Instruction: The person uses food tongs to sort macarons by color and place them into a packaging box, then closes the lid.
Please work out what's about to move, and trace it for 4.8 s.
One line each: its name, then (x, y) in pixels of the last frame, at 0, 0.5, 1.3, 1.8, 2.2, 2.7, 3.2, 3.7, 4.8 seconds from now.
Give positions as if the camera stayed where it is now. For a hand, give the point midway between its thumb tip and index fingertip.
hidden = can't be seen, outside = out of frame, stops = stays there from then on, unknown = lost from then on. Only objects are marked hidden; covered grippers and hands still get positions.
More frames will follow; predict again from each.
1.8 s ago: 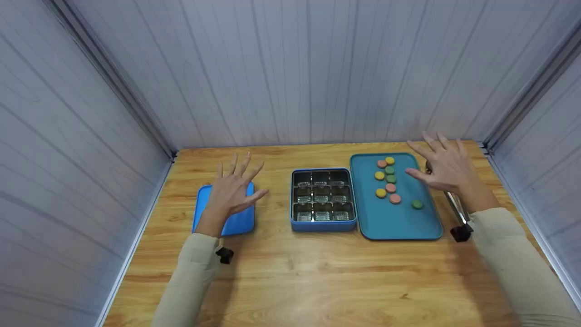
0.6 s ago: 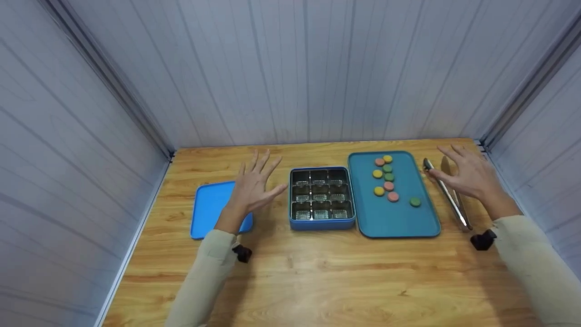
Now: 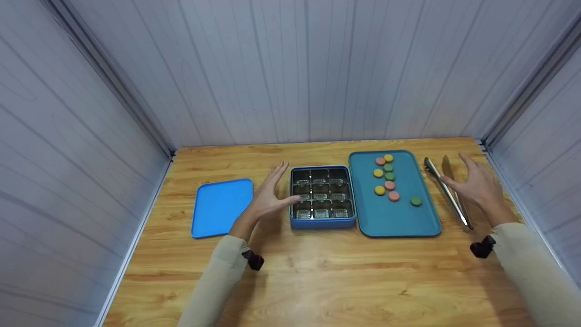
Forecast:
metal food tongs: (449, 192) (449, 192) (450, 191) (452, 188) (456, 187) (455, 180) (443, 174) (428, 171) (402, 174)
left hand: (292, 176) (297, 192) (296, 199) stops
right hand: (448, 162) (448, 174) (449, 186) (446, 179) (454, 182) (454, 179) (442, 174) (425, 172) (402, 172)

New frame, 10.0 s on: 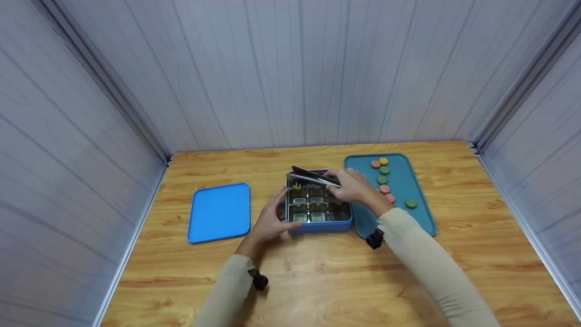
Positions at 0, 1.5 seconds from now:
metal food tongs: (323, 180) (367, 160)
right hand: (321, 179) (366, 160)

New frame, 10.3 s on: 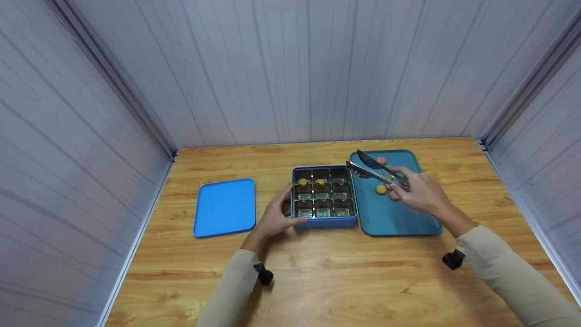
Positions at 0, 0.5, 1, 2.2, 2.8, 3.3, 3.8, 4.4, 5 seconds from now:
metal food tongs: hidden (399, 183) (403, 192) (404, 195) (407, 188) (407, 190) (410, 192) (410, 182) (394, 176)

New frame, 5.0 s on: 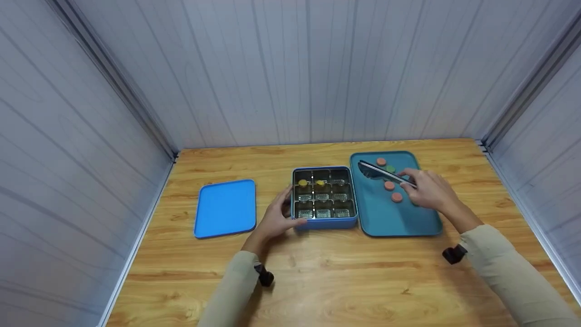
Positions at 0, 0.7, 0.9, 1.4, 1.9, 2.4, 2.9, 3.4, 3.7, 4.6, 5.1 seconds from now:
metal food tongs: (394, 177) (374, 173) (369, 174) (362, 176) (361, 174) (365, 170) (378, 162) (391, 157) (394, 158) (399, 163) (400, 164)
right hand: (396, 179) (377, 174) (371, 175) (364, 177) (363, 176) (368, 171) (385, 165) (393, 159) (398, 161) (402, 166) (403, 166)

